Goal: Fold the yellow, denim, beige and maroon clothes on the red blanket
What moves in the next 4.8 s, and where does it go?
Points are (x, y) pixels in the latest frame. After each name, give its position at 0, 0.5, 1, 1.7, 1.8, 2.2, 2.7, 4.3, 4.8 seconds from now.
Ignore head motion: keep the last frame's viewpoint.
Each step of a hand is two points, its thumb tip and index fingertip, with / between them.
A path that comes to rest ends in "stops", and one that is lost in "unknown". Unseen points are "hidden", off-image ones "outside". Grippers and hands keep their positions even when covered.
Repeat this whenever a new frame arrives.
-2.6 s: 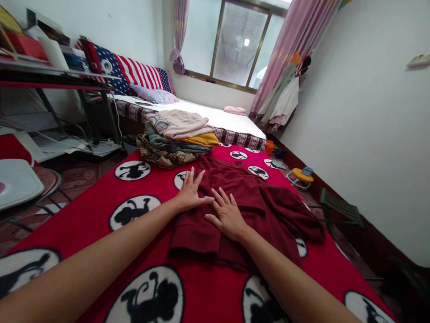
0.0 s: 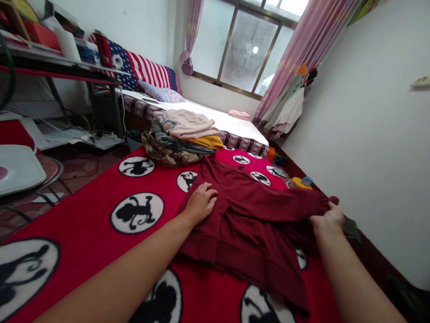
maroon zip-collar sweatshirt: (242, 220) (231, 210) (232, 216) (235, 217) (234, 217) (235, 217) (237, 217) (241, 222) (242, 222)
left hand: (214, 198)/(218, 194) (201, 179)/(198, 171) (203, 179)/(200, 170) (208, 198)/(212, 197) (208, 198)/(212, 197) (208, 198)/(210, 197) (207, 202)/(212, 198) (217, 200)/(219, 195) (217, 200)/(219, 195)
right hand: (329, 195)/(325, 198) (249, 129)/(250, 127) (252, 167)/(254, 168) (259, 179)/(265, 169) (245, 174)/(244, 168) (247, 178)/(254, 175) (267, 191)/(269, 193) (300, 219)/(303, 212) unknown

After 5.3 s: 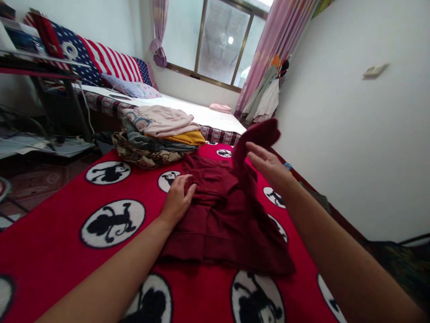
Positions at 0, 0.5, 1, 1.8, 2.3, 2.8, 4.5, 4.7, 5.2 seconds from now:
maroon zip-collar sweatshirt: (225, 214) (221, 211) (222, 214) (206, 208) (205, 209) (202, 211) (195, 199) stops
left hand: (194, 185)/(194, 177) (195, 191)/(198, 177) (208, 181)/(215, 181) (178, 179)/(179, 178) (177, 174)/(182, 174) (174, 181)/(183, 180) (119, 135)/(112, 134) unknown
right hand: (252, 156)/(252, 149) (273, 240)/(275, 224) (270, 244)/(266, 236) (246, 182)/(245, 176) (239, 163)/(236, 161) (225, 169)/(222, 162) (204, 188)/(205, 180) (209, 186)/(206, 183) (209, 185)/(205, 184)

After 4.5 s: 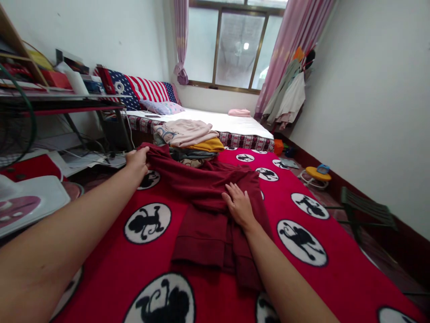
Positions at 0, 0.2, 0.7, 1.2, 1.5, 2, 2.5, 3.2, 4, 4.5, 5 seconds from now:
maroon zip-collar sweatshirt: (215, 205) (216, 206) (215, 207) (222, 207) (231, 213) (234, 212) (228, 212) (227, 211) (233, 215) (231, 215) (226, 216)
right hand: (223, 194)/(224, 186) (228, 191)/(225, 189) (229, 191)/(224, 190) (264, 183)/(245, 177) (283, 185)/(253, 178) (260, 184)/(258, 178) (226, 164)/(224, 165) (218, 168)/(214, 167) (264, 195)/(264, 194) (268, 179)/(262, 179) (250, 210)/(244, 204)

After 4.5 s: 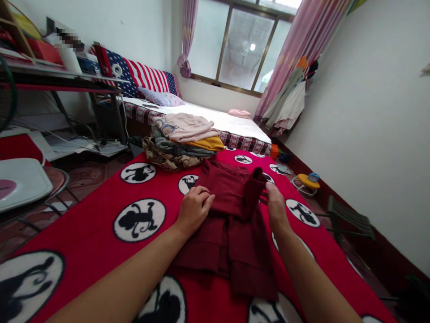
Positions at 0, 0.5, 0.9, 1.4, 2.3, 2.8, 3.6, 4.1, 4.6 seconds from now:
maroon zip-collar sweatshirt: (228, 217) (222, 218) (224, 220) (225, 236) (227, 200) (223, 201) (230, 202) (234, 181) (252, 168)
left hand: (213, 196)/(213, 201) (200, 194)/(204, 194) (176, 214)/(188, 218) (164, 253)/(177, 257) (223, 199)/(221, 189) (214, 179)/(208, 170) (200, 183)/(195, 173) (195, 176)/(194, 171) (197, 176)/(198, 173)
right hand: (268, 184)/(261, 184) (248, 214)/(241, 207) (276, 254)/(262, 237) (269, 260)/(253, 253) (240, 197)/(238, 192) (238, 183)/(244, 179) (197, 214)/(202, 192) (230, 164)/(227, 158) (280, 178)/(287, 177)

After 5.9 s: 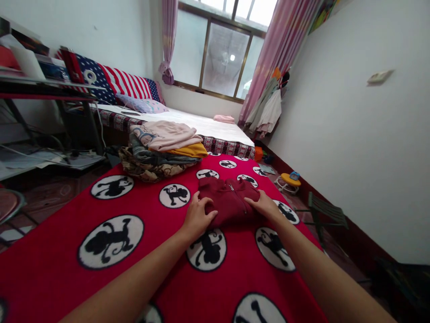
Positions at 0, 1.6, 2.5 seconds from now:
maroon zip-collar sweatshirt: (230, 201) (244, 173) (244, 173)
beige printed shirt: (167, 135) hidden (183, 199)
right hand: (245, 198)/(256, 191) (247, 190)/(255, 183) (243, 192)/(239, 188)

